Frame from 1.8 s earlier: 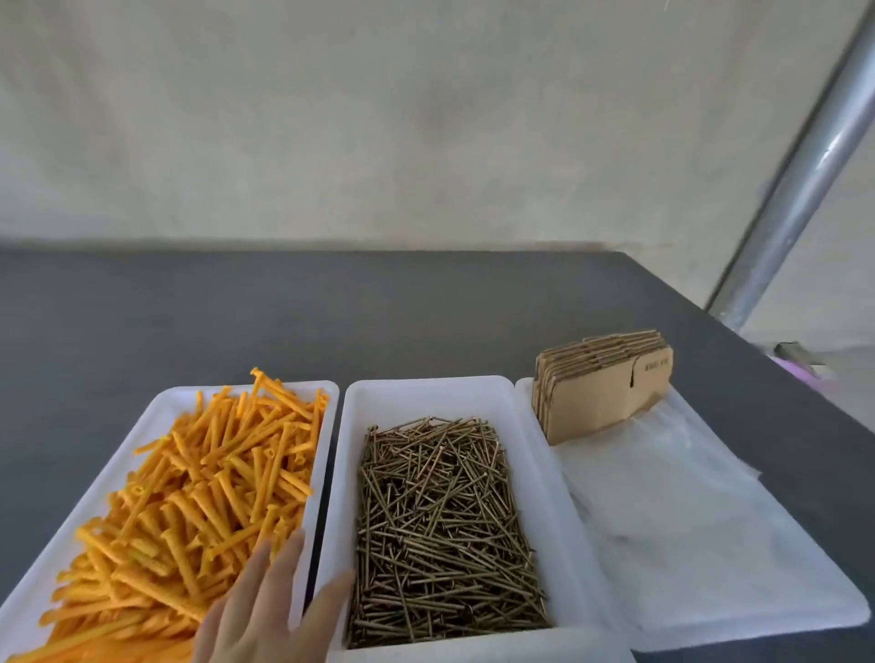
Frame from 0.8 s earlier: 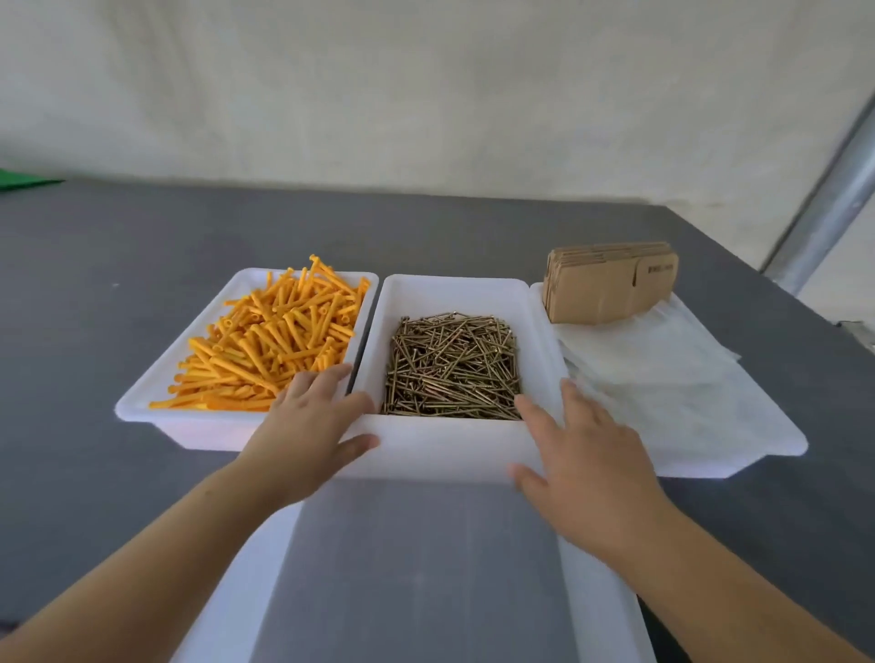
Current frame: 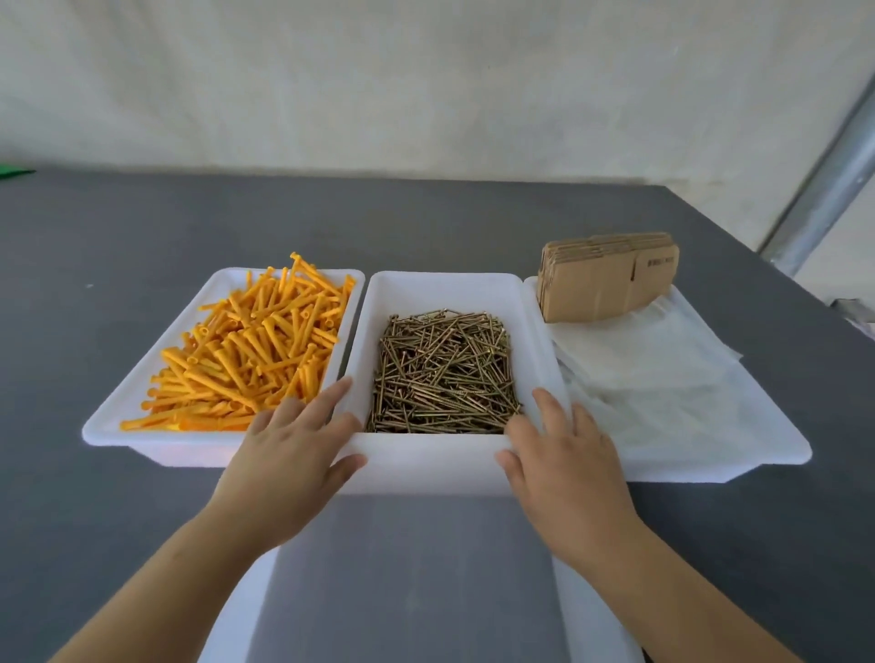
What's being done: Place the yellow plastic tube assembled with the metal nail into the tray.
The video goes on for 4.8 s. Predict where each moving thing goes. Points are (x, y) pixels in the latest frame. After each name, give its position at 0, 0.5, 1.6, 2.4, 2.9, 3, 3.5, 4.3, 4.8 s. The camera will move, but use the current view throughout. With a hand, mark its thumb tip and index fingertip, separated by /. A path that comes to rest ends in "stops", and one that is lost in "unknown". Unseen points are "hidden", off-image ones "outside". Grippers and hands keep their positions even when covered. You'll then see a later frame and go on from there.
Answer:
yellow plastic tube: hidden hidden hidden hidden hidden hidden hidden (247, 322) (384, 414)
metal nail: hidden hidden hidden hidden hidden hidden hidden (462, 373) (452, 410)
left hand: (360, 459)/(355, 438) (365, 452)/(357, 427) (400, 423)/(373, 371) (359, 346)/(350, 354) (350, 347)/(348, 348) (337, 341)/(341, 323) (296, 379)/(312, 364) (260, 339)/(251, 298) (349, 406)/(344, 388)
right hand: (504, 447)/(514, 440) (504, 446)/(519, 442) (482, 408)/(499, 396) (536, 360)/(537, 367) (522, 354)/(516, 345) (468, 351)/(464, 333) (446, 384)/(444, 382) (482, 355)/(483, 359) (437, 416)/(448, 407)

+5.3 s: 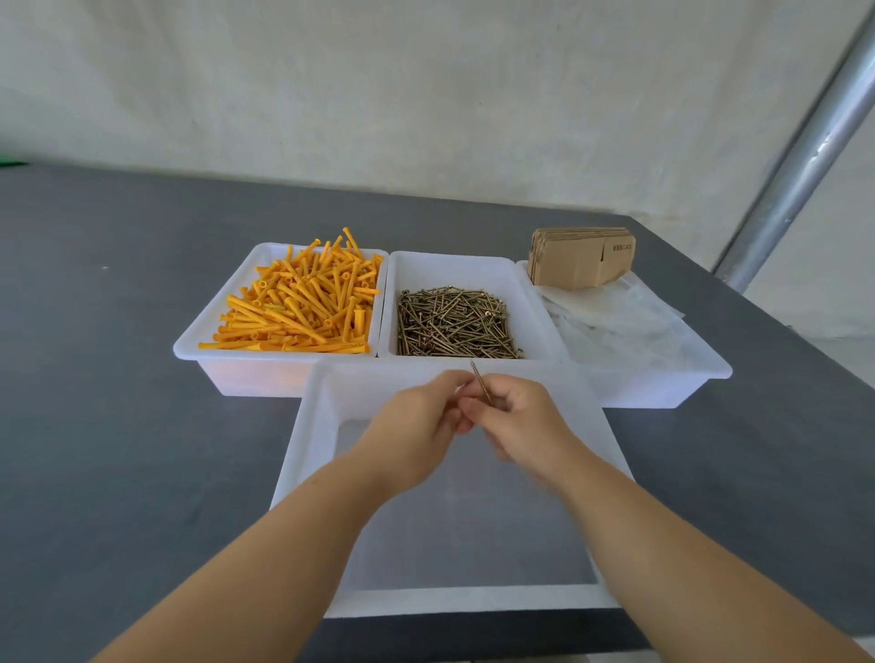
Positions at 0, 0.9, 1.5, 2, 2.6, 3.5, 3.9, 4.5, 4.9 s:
yellow plastic tube: hidden hidden (449, 419) (448, 461) (506, 446) (393, 446) stops
metal nail: (481, 383) hidden hidden (490, 429) hidden hidden (431, 442) stops
left hand: (457, 407)/(475, 376) (458, 408)/(454, 425) (441, 420)/(437, 396) (405, 388)/(414, 351) (396, 382)/(421, 356) (396, 384)/(421, 363) (346, 338)/(350, 328) (324, 300)/(340, 295) (404, 308)/(390, 309)
right hand: (461, 401)/(455, 405) (468, 396)/(445, 374) (457, 420)/(444, 415) (485, 428)/(467, 431) (555, 436)/(538, 435) (423, 433)/(422, 432) (467, 378)/(482, 393) (478, 352)/(476, 349) (470, 344)/(484, 348)

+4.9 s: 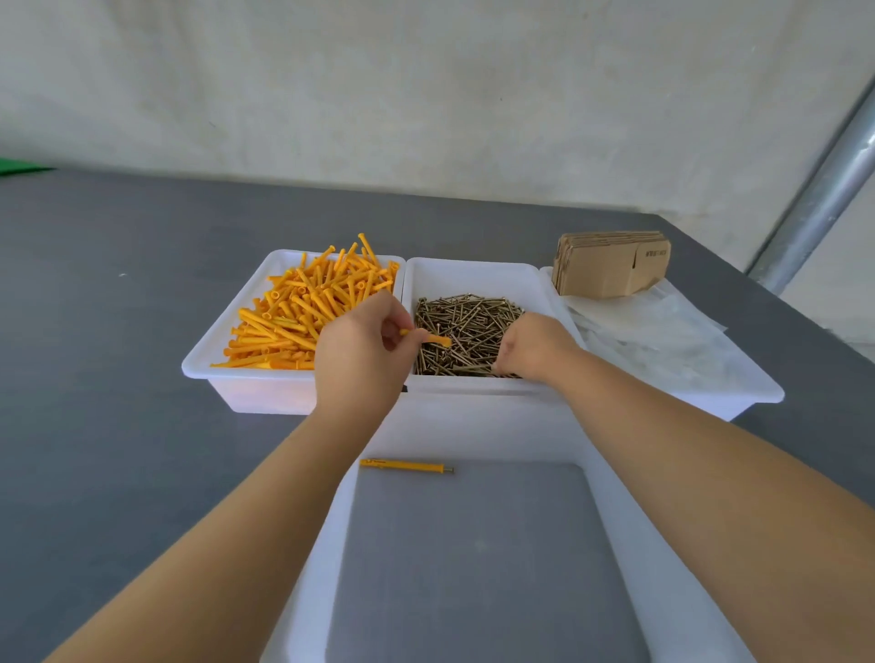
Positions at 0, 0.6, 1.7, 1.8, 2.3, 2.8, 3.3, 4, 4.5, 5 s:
yellow plastic tube: (422, 336) (497, 422) (490, 439) (487, 439) (486, 441) (480, 445) (479, 443) (464, 439) (418, 516) (412, 506)
metal nail: hidden (540, 360) (548, 376) (553, 373) (555, 378) (545, 380) (534, 388) hidden hidden (449, 496)
left hand: (421, 328)/(406, 329) (471, 403)/(449, 403) (464, 446)/(479, 451) (464, 446)/(480, 450) (457, 450)/(472, 454) (453, 449)/(468, 452) (454, 446)/(469, 449) (436, 422)/(456, 418) (407, 394)/(426, 380) (368, 334)/(375, 321)
right hand: (492, 361)/(506, 364) (530, 389)/(526, 393) (526, 398)/(514, 397) (532, 390)/(519, 392) (537, 389)/(524, 392) (528, 392)/(517, 396) (511, 408)/(498, 403) (494, 429)/(469, 429) (469, 491)/(460, 492) (452, 380)/(460, 393)

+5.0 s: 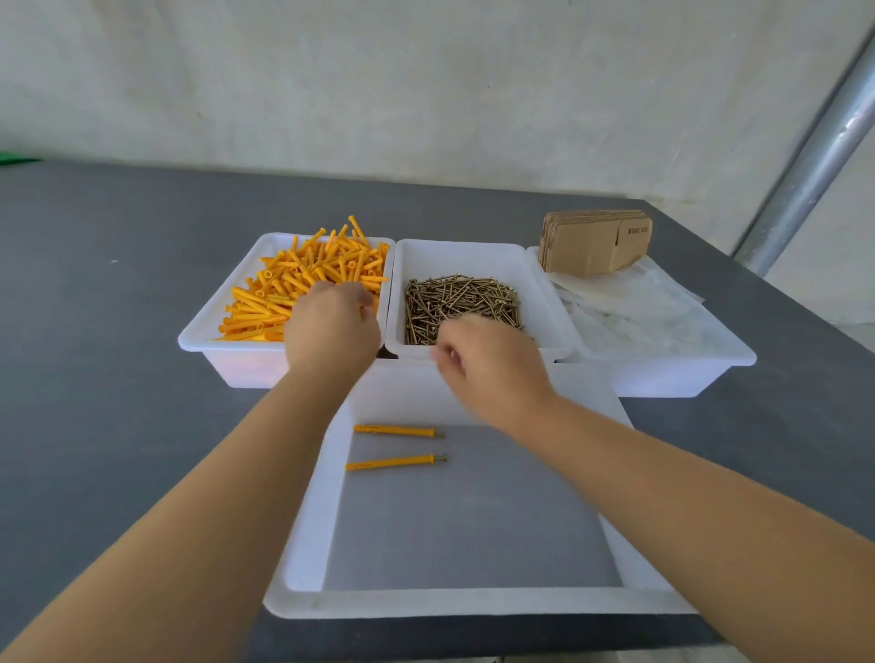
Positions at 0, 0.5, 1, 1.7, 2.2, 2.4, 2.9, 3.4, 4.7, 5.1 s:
yellow plastic tube: hidden hidden (384, 244) (447, 380) (466, 406) (468, 403) (453, 414) (431, 431) hidden (400, 425)
metal nail: hidden hidden hidden (497, 354) (496, 366) (502, 363) hidden hidden hidden (439, 442)
left hand: (360, 304)/(366, 292) (340, 324)/(347, 317) (373, 250)/(355, 254) (449, 374)/(467, 381) (461, 402)/(475, 418) (464, 397)/(480, 415) (443, 433)/(461, 424) (401, 398)/(429, 388) (430, 392)/(453, 387) (392, 347)/(410, 333)
right hand: (441, 344)/(449, 357) (485, 343)/(482, 332) (493, 334)/(488, 337) (490, 357)/(490, 346) (483, 377)/(501, 333) (486, 377)/(503, 334) (460, 402)/(444, 385) (453, 434)/(441, 429) (411, 447)/(415, 422) (432, 357)/(449, 365)

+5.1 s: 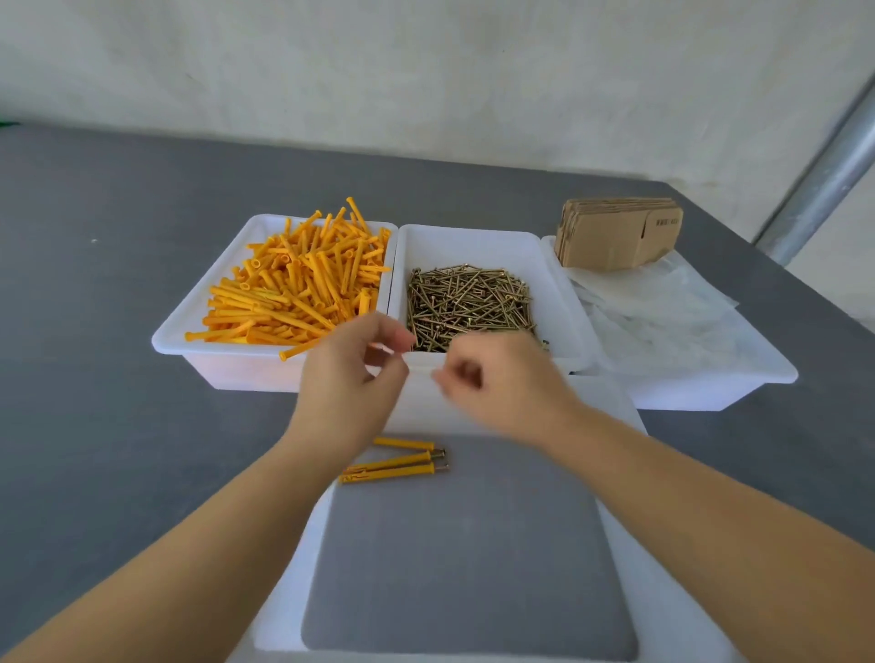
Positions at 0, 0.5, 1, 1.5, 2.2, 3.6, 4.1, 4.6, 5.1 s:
yellow plastic tube: hidden hidden (425, 296) (465, 388) (464, 398) (401, 480) (379, 472) stops
metal nail: hidden hidden (494, 281) (528, 354) (507, 369) hidden (432, 467) stops
left hand: (390, 359)/(411, 346) (322, 328)/(309, 330) (429, 279)/(436, 278) (465, 393)/(478, 413) (464, 402)/(476, 425) (409, 371)/(427, 359) (363, 305)/(375, 294) (375, 308)/(366, 316) (353, 314)/(364, 314)
right hand: (436, 370)/(455, 381) (480, 340)/(487, 338) (506, 308)/(503, 311) (505, 369)/(515, 356) (488, 375)/(489, 336) (443, 476)/(434, 470) (464, 332)/(464, 343) (480, 352)/(476, 338) (489, 305)/(492, 319)

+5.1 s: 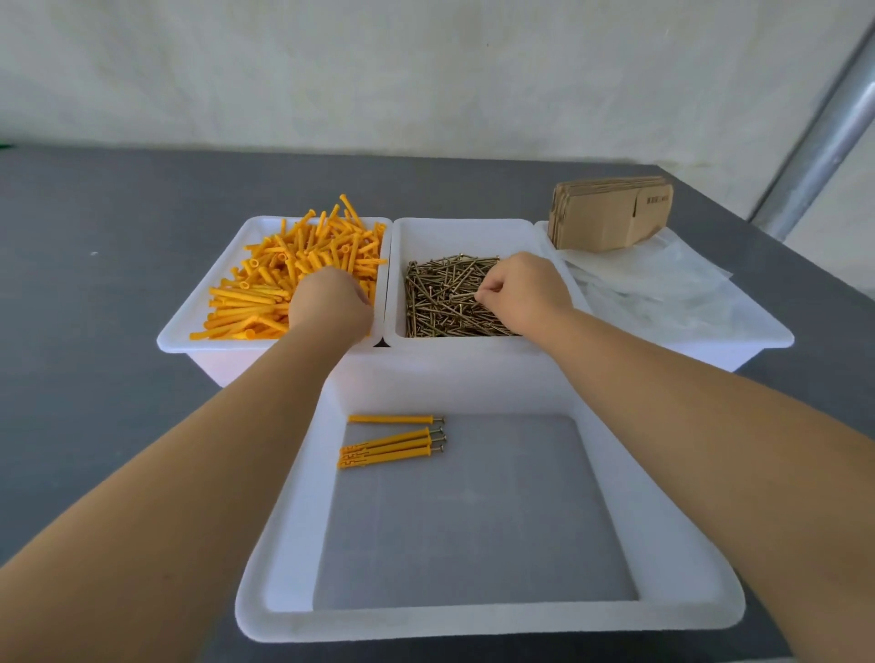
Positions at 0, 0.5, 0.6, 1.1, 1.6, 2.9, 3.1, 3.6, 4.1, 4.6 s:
yellow plastic tube: hidden (346, 250) (369, 240) hidden hidden (381, 467) (385, 474) stops
metal nail: hidden (496, 276) (496, 285) (498, 334) (493, 334) (446, 453) (440, 470) stops
yellow plastic tube: hidden (384, 319) (384, 319) (384, 319) (384, 319) (384, 319) (384, 319) (382, 290) (395, 296) (430, 318)
left hand: (351, 306)/(362, 306) (348, 252)/(355, 243) (372, 236)/(377, 228) (459, 345)/(465, 360) (464, 353)/(474, 368) (359, 314)/(375, 298) (339, 311)/(364, 294) (363, 298)/(371, 295) (374, 283)/(379, 277) (411, 317)/(411, 335)
right hand: (484, 289)/(488, 303) (508, 281)/(494, 290) (512, 283)/(493, 290) (498, 328)/(508, 292) (492, 335)/(493, 310) (419, 455)/(428, 446) (456, 364)/(462, 376) (489, 334)/(494, 322) (492, 305)/(491, 314) (516, 264)/(506, 278)

